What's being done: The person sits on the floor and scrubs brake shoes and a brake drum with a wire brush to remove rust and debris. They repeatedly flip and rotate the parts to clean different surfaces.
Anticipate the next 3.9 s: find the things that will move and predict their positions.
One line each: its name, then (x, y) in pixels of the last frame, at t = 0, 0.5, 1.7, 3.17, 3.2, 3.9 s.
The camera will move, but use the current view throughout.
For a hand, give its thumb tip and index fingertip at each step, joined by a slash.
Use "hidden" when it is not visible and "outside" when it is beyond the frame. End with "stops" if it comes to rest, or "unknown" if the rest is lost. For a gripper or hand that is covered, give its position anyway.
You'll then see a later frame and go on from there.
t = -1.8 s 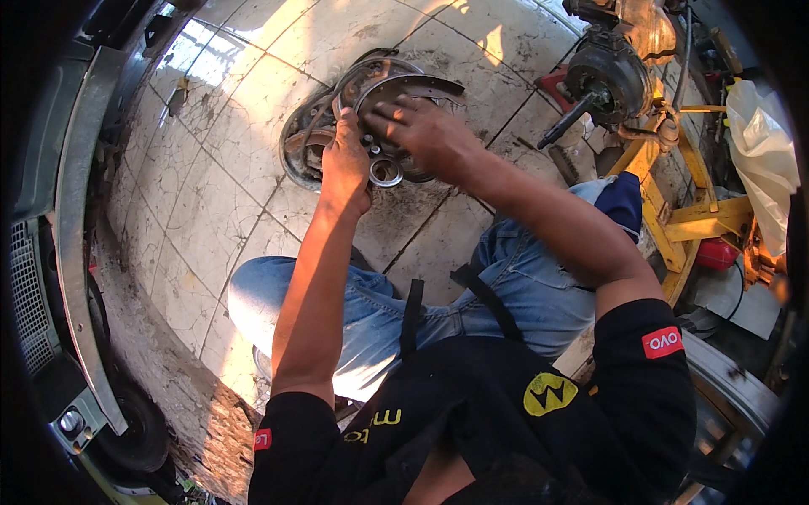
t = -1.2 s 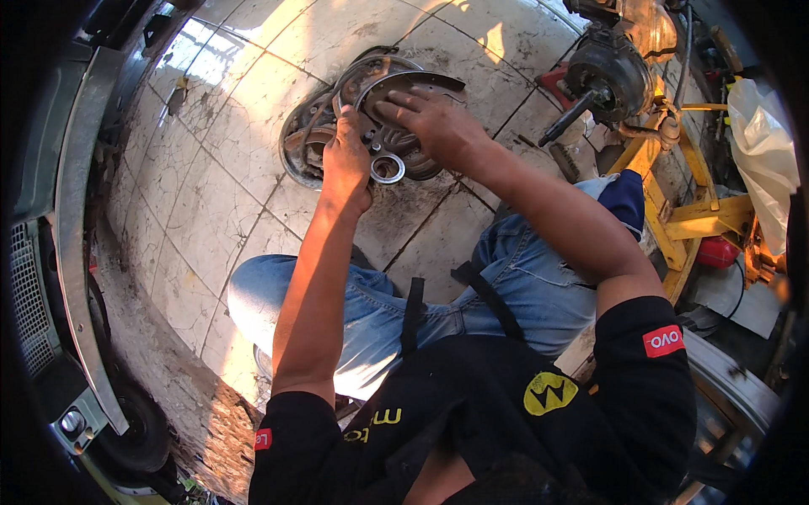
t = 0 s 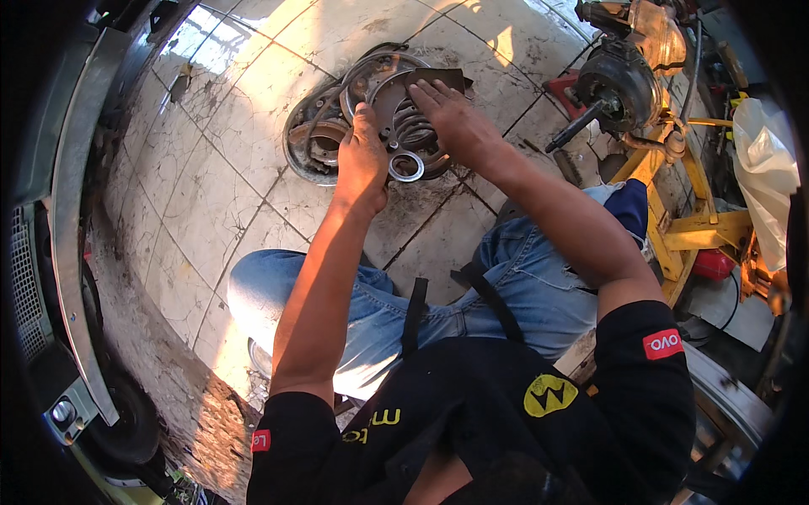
curved metal brake shoe: (382, 91) (381, 92) (381, 101) (401, 106) (397, 103) (414, 99)
brown sandpaper piece: (426, 85) (424, 85) (394, 93) (394, 102) (400, 94) (400, 96)
left hand: (356, 106)/(378, 112) (357, 106)/(386, 117) (352, 116)/(379, 115) (359, 119)/(379, 118) (358, 120)/(379, 120) (375, 124)/(387, 138)
right hand: (429, 124)/(405, 90) (420, 134)/(398, 97) (414, 129)/(387, 96) (415, 145)/(391, 110) (419, 139)/(396, 103) (430, 137)/(402, 101)

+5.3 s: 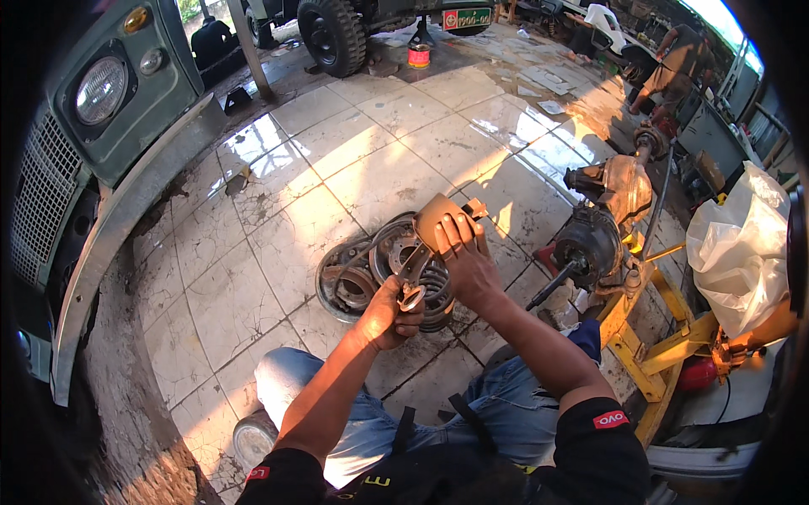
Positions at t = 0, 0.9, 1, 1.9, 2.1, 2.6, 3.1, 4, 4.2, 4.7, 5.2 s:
curved metal brake shoe: (418, 258) (412, 254) (411, 256) (404, 259) (401, 261) (403, 262) (409, 262) (422, 259) (423, 251) (422, 227) (410, 230)
brown sandpaper piece: (440, 220) (425, 236) (440, 230) (437, 245) (425, 251) (436, 253) (440, 253) (449, 256) (444, 252) (455, 225) (447, 229)
left hand: (402, 277)/(412, 294) (392, 270)/(408, 295) (394, 272)/(408, 293) (405, 281)/(405, 284) (406, 282)/(405, 284) (407, 285)/(401, 281) (410, 289)/(404, 290) (421, 286)/(410, 285) (412, 259)/(419, 273) (383, 250)/(412, 260) (372, 258)/(401, 258)
right hand: (444, 271)/(432, 232) (437, 281)/(422, 245) (442, 278)/(429, 243) (449, 282)/(431, 251) (445, 283)/(425, 255) (453, 280)/(434, 253) (447, 285)/(435, 256) (436, 284)/(445, 248) (433, 282)/(444, 245) (450, 258)/(452, 225) (439, 265)/(432, 230)

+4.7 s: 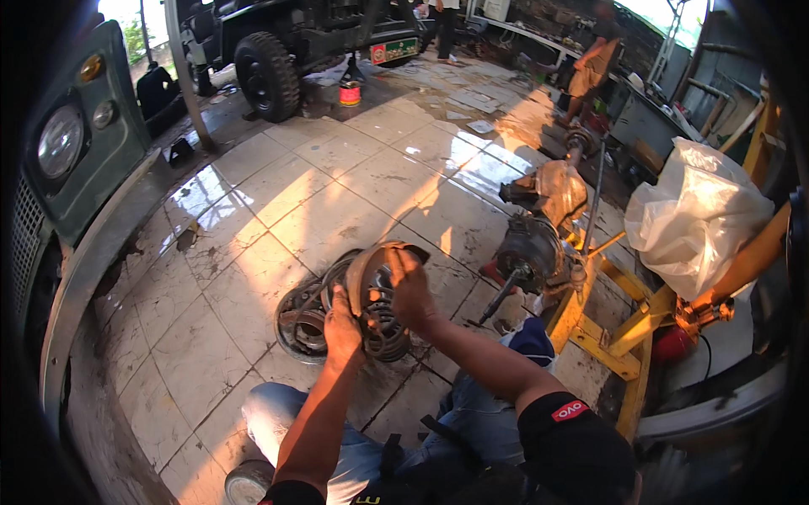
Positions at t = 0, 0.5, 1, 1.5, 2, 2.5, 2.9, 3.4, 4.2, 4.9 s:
curved metal brake shoe: (364, 263) (354, 268) (351, 274) (347, 281) (351, 272) (363, 284) (368, 301) (377, 295) (380, 286) (360, 283)
brown sandpaper piece: (396, 256) (389, 261) (397, 256) (379, 274) (410, 242) (403, 254) (384, 268) (400, 257) (431, 244) (407, 259)
left hand: (332, 289)/(360, 295) (323, 299)/(349, 294) (323, 302)/(350, 300) (326, 303)/(351, 300) (321, 304)/(345, 301) (337, 308)/(359, 303) (346, 307)/(372, 305) (349, 304)/(376, 306) (344, 302)/(376, 305) (330, 304)/(365, 312)
right hand: (396, 288)/(393, 256) (387, 296)/(375, 265) (402, 289)/(389, 257) (388, 303)/(377, 268) (406, 276)/(397, 243) (390, 270)/(394, 242) (383, 281)/(377, 251) (399, 264)/(400, 240) (416, 253)/(425, 237) (407, 266)/(406, 246)

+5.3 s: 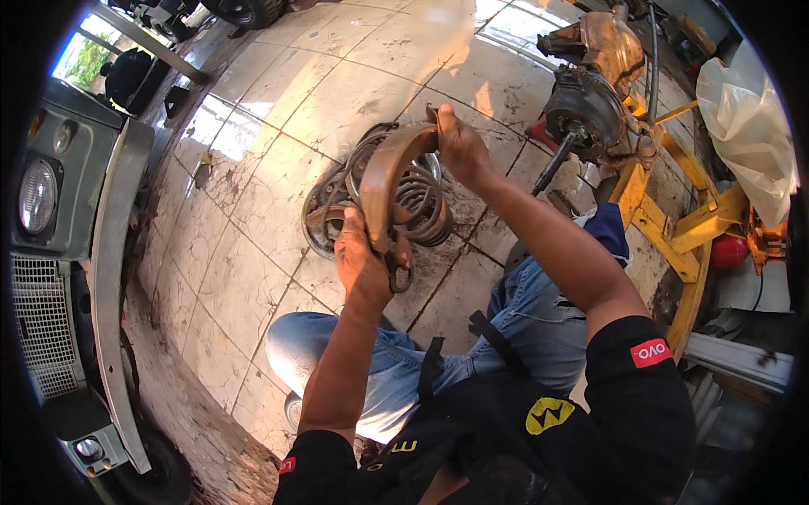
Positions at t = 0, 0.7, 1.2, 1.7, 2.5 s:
curved metal brake shoe: (387, 162) (417, 179) (403, 203) (424, 214) (416, 203)
brown sandpaper piece: (436, 121) (440, 114) (404, 163) (421, 159) (426, 163)
left hand: (342, 209)/(390, 203) (369, 222)/(402, 209) (422, 232)/(409, 221) (428, 244)/(413, 221) (427, 234)/(405, 208)
right hand: (442, 113)/(433, 122) (466, 90)/(426, 110) (413, 150)/(416, 161) (422, 145)/(416, 152) (431, 151)/(416, 158)

